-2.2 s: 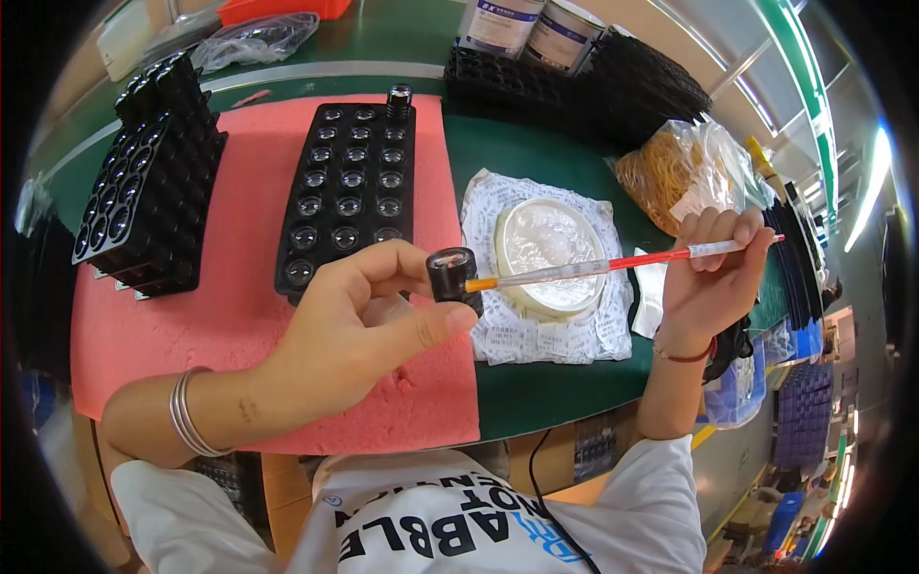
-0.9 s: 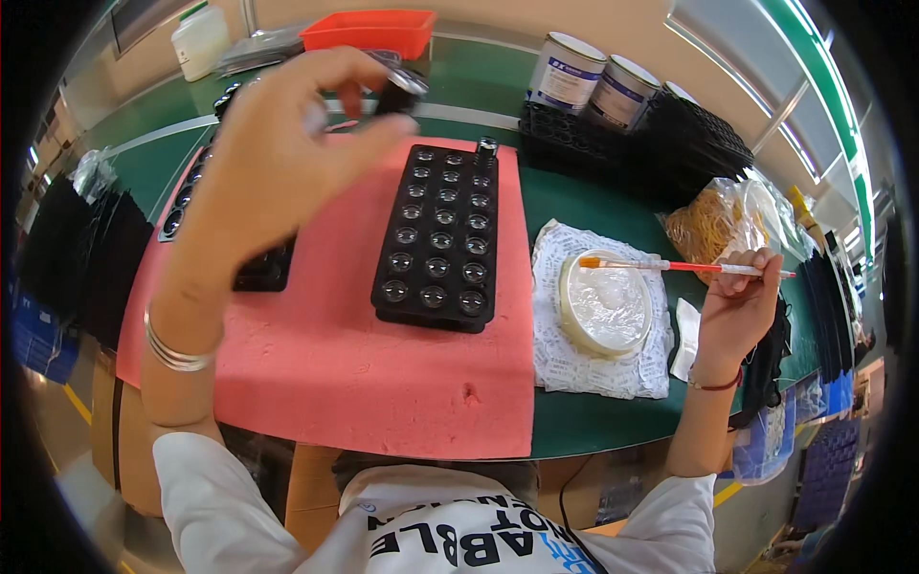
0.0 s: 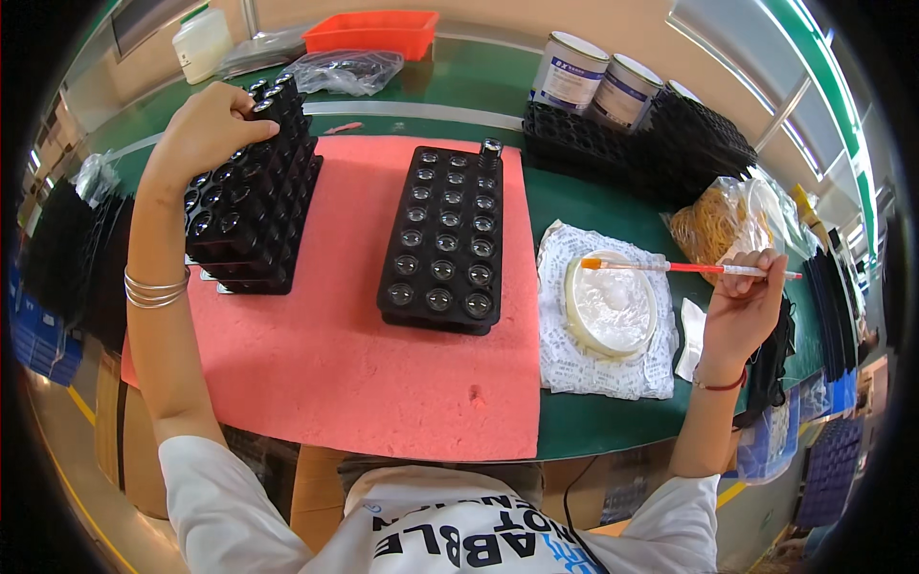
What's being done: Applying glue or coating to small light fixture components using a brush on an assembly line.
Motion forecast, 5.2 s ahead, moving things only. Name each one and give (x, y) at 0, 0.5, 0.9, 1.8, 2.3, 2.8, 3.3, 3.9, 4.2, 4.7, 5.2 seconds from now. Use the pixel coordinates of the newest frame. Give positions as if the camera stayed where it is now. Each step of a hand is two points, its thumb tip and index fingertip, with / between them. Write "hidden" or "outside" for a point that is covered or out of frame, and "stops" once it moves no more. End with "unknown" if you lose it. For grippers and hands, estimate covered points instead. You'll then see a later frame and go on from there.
red and white paintbrush: (689, 268) (701, 268) (717, 283) (709, 316) (700, 331) (697, 321) (702, 256) (701, 308) (677, 319) (686, 314) (677, 319)
black cylindrical lens barrel: (491, 152) (491, 152) (488, 151) (487, 393) (489, 398) (493, 389) (492, 356) stops
small crumpled white tissue: hidden hidden hidden hidden hidden (439, 383) (441, 354) stops
left hand: (266, 127)/(235, 122) (434, 174)/(405, 132) (493, 167)/(467, 144) (472, 401)/(508, 370) (473, 405)/(509, 374) (474, 403)/(507, 366) (496, 392)/(488, 349) (490, 387)/(493, 346) stops
right hand: (784, 262)/(765, 269) (796, 282)/(770, 280) (795, 304)/(767, 295) (801, 354)/(767, 338) (813, 352)/(772, 338) (805, 306)/(768, 313) (790, 259)/(768, 268) (803, 351)/(766, 329) (767, 403)/(743, 351) (796, 309)/(759, 311) (788, 335)/(753, 326)

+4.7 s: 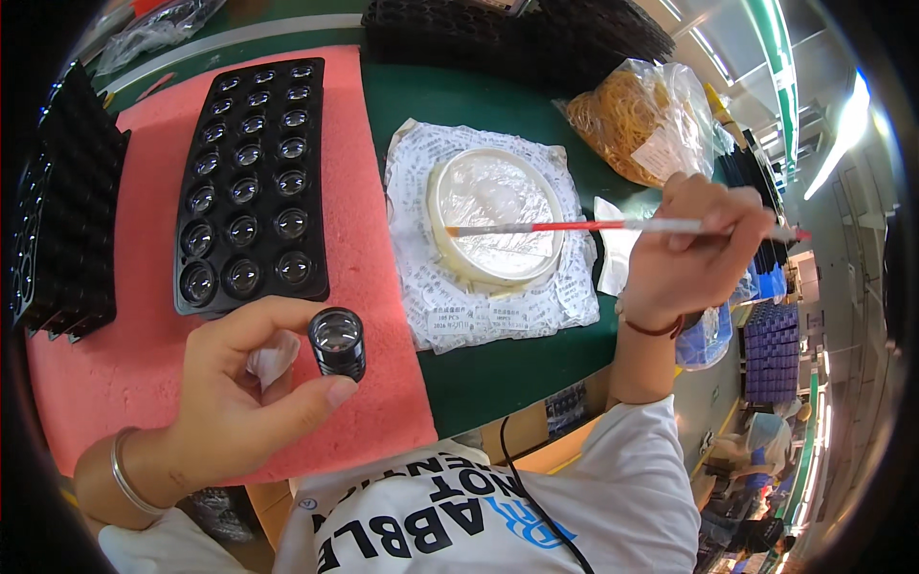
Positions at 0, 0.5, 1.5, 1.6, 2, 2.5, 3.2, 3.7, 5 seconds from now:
red and white paintbrush: (610, 225) (599, 235) (574, 229) (564, 235) (549, 227) (552, 225) (550, 254) (552, 228) (575, 164)
black cylindrical lens barrel: (337, 343) (340, 340) (289, 289) (290, 286) (281, 281) (290, 280) (295, 293) (306, 292) hidden
small crumpled white tissue: (273, 357) (274, 357) (214, 329) (217, 326) (213, 326) (224, 330) (229, 334) hidden hidden
left hand: (342, 387)/(332, 330) (343, 384)/(333, 327) (299, 351)/(280, 298) (303, 346)/(280, 296) (295, 337)/(282, 282) (280, 332)/(297, 257) (309, 347)/(293, 295) (301, 342)/(311, 272) unknown
right hand: (770, 226)/(718, 223) (770, 266)/(714, 246) (763, 220)/(722, 218) (761, 223)/(718, 220) (757, 229)/(713, 223) (759, 221)/(714, 215) (762, 227)/(720, 230) (752, 208)/(710, 207) (756, 220)/(717, 202)

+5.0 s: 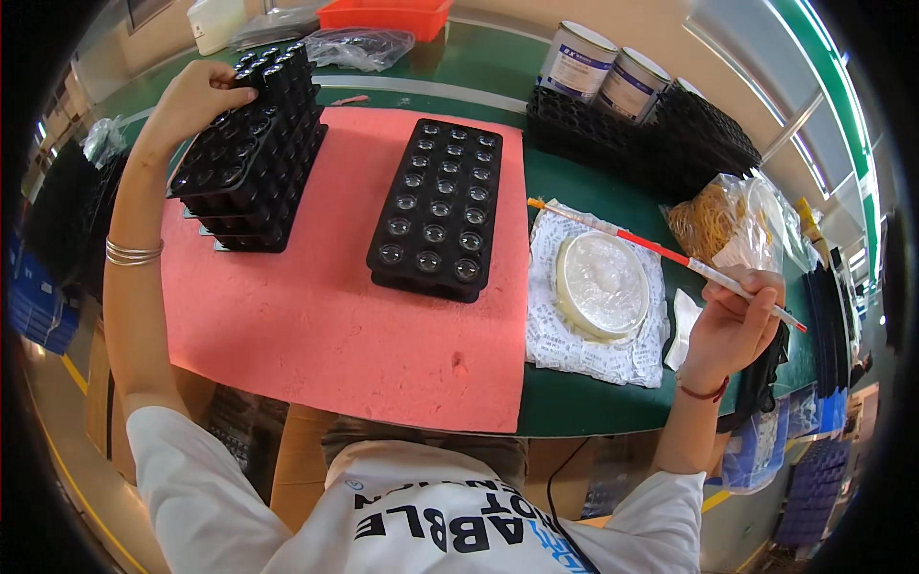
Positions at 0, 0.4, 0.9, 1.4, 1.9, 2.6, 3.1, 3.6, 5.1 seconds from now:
red and white paintbrush: (658, 248) (663, 250) (669, 254) (695, 250) (723, 273) (758, 246) (754, 244) (716, 264) (691, 267)
black plastic tray with round holes: (441, 204) (441, 204) (441, 204) (441, 204) (429, 202) (549, 124) (589, 132) (581, 117) (581, 117)
black cylindrical lens barrel: (391, 254) (391, 254) (391, 254) (391, 254) (391, 254) (391, 254) (391, 254) (391, 254) (461, 269)
left hand: (248, 96)/(226, 97) (246, 92)/(222, 93) (244, 98)/(217, 101) (491, 192)/(426, 131) (492, 199)/(427, 147) (588, 138)/(571, 92) (592, 139)/(585, 117) (413, 274)/(393, 217) (458, 304)/(463, 259)
right hand: (777, 294)/(750, 281) (780, 300)/(752, 287) (783, 308)/(757, 290) (791, 331)/(766, 299) (787, 360)/(773, 323) (818, 365)/(806, 324) (817, 351)/(801, 314) (809, 359)/(781, 320) (789, 259)/(764, 269)

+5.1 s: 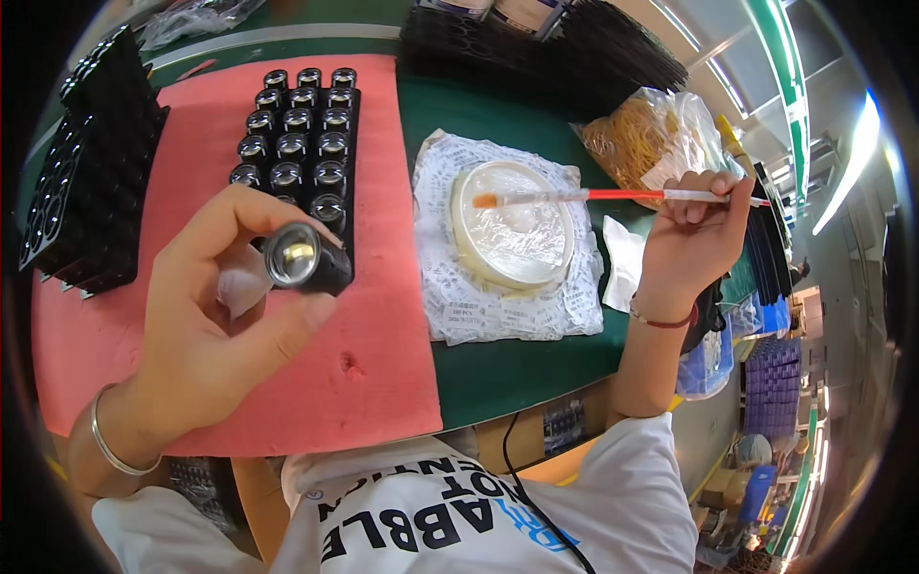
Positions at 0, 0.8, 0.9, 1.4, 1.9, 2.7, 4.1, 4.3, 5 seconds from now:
red and white paintbrush: (625, 194) (555, 219) (555, 220) (554, 224) (593, 200) (563, 241) (612, 209) (609, 205) (597, 206)
black cylindrical lens barrel: (306, 260) (329, 272) (329, 273) (336, 280) (343, 289) (343, 292) hidden hidden (62, 114)
small crumpled white tissue: (243, 284) (252, 316) (252, 317) (257, 321) (265, 323) (271, 324) hidden hidden (59, 175)
left hand: (316, 308)/(307, 245) (327, 317)/(332, 292) (326, 318)/(332, 292) (331, 319)/(343, 274) (334, 332)/(346, 278) (337, 335)/(347, 284) unknown
right hand: (749, 185)/(721, 196) (724, 191)/(685, 198) (722, 191)/(683, 199) (725, 195)/(681, 197) (749, 203)/(712, 204) (743, 216)/(701, 217) (754, 210)/(725, 215) stops

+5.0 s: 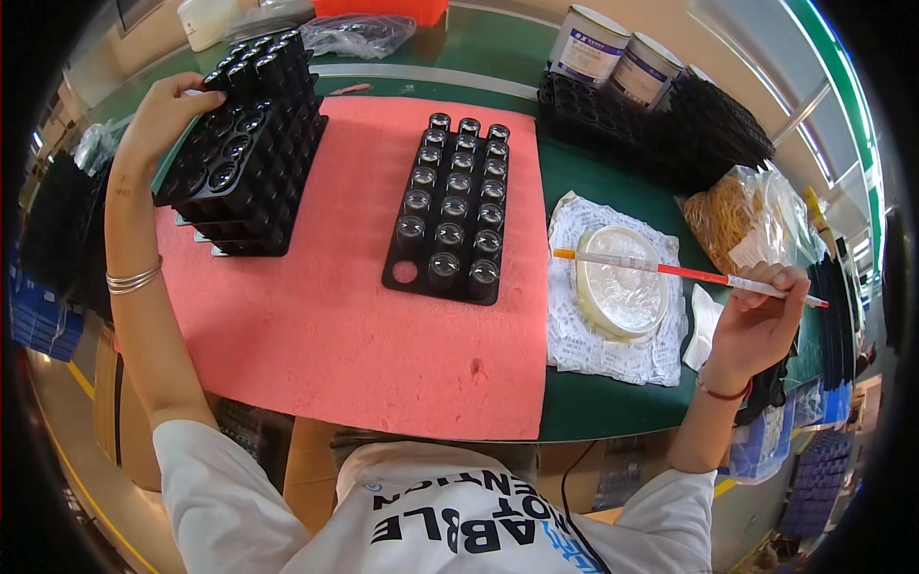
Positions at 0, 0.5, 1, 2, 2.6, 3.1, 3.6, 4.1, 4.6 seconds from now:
red and white paintbrush: (689, 273) (701, 272) (708, 295) (706, 303) (706, 271) (710, 276) (694, 279) (652, 295) (657, 290)
black cylindrical lens barrel: (411, 231) (411, 231) (404, 230) (443, 283) (481, 290) (478, 297) (485, 293) stops
small crumpled white tissue: (247, 141) (312, 189) (334, 218) (382, 276) (413, 293) (414, 295) (414, 295) (410, 293) (417, 297)
left hand: (216, 96)/(214, 95) (400, 239)/(381, 198) (395, 249)/(389, 219) (414, 303)/(442, 262) (478, 325)/(472, 292) (476, 329)/(469, 298) (487, 326)/(471, 299) (490, 326)/(478, 298) (485, 321)/(489, 284)
right hand: (806, 283)/(781, 287) (815, 316)/(781, 301) (806, 341)/(772, 324) (812, 285)/(780, 295) (812, 270)/(788, 275) (806, 307)/(770, 298) (812, 281)/(784, 284) (791, 289)/(760, 289) (789, 286)/(759, 285)

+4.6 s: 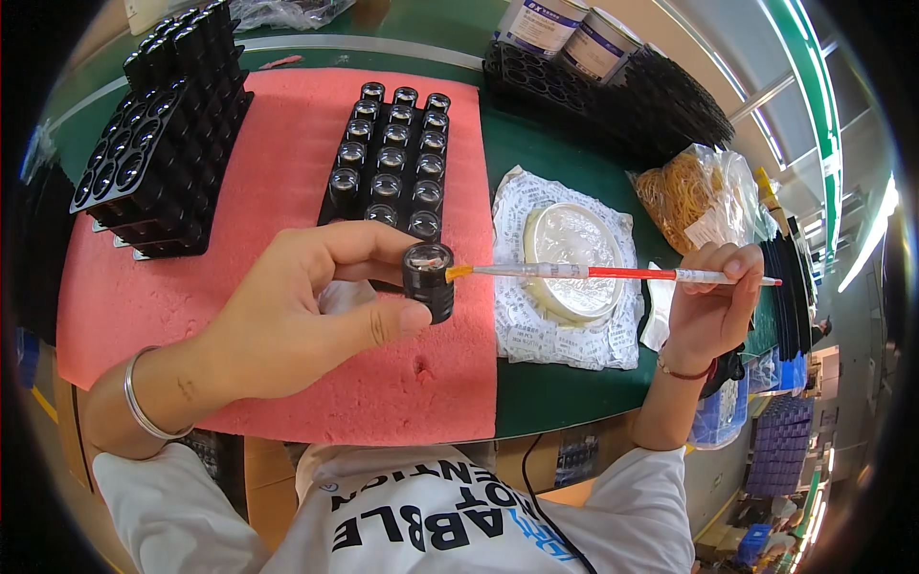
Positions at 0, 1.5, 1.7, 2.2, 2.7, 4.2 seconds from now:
red and white paintbrush: (617, 273) (632, 260) (639, 248) (647, 226) (653, 225) (672, 270)
black cylindrical lens barrel: (428, 281) (429, 282) (406, 277) (163, 63) (165, 69) hidden
small crumpled white tissue: (345, 297) (342, 298) (294, 281) hidden hidden hidden
left hand: (426, 321)/(428, 275) (425, 319)/(437, 268) (387, 316)/(382, 236) (166, 70)/(148, 62) (176, 70)/(135, 85) (332, 193)/(323, 163)
right hand: (763, 273)/(730, 271) (765, 284)/(736, 277) (772, 282)/(744, 275) (772, 271)/(745, 265) (771, 277)/(747, 269) (770, 318)/(733, 296)

